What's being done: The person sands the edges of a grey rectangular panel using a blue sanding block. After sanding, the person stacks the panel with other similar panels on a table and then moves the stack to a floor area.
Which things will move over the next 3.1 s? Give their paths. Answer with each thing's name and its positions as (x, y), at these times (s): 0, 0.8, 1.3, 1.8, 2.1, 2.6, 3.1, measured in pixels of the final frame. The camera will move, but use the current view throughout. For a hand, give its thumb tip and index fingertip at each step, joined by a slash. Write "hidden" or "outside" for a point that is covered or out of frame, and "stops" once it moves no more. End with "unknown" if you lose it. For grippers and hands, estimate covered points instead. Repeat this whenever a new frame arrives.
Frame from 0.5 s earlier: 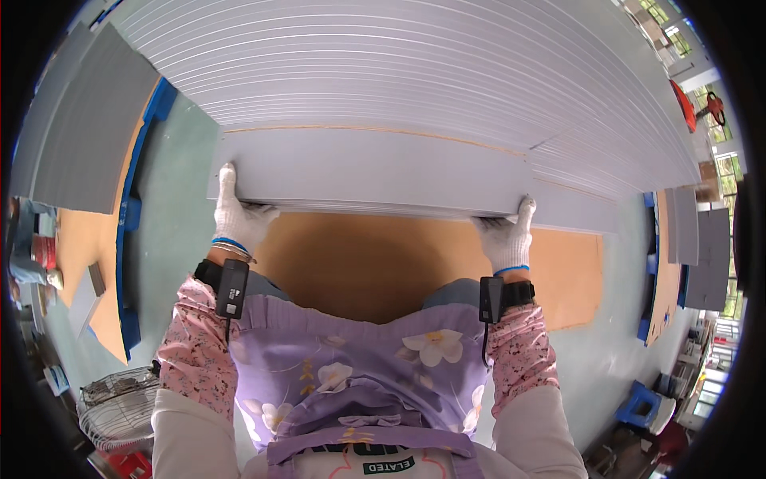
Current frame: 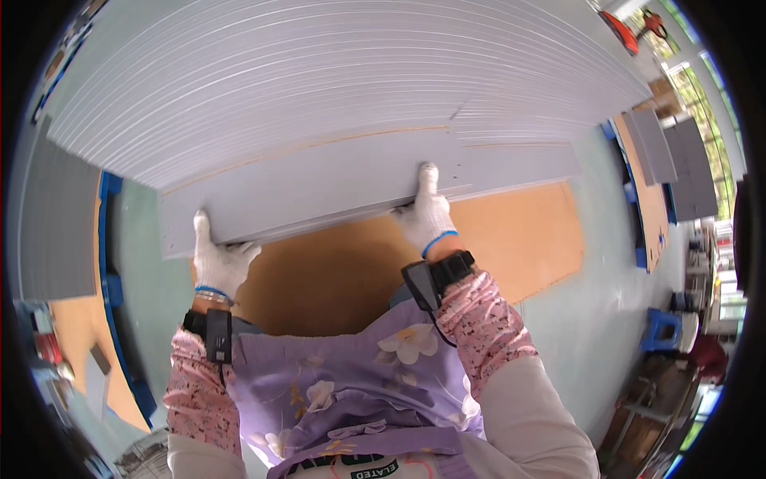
left hand: (197, 212)/(231, 223) (187, 217)/(214, 248) (164, 243)/(211, 241) unknown
right hand: (426, 164)/(413, 182) (421, 178)/(417, 199) (391, 201)/(389, 204) (400, 208)/(400, 200) (401, 209)/(402, 204) (410, 200)/(411, 196) (445, 184)/(440, 181)

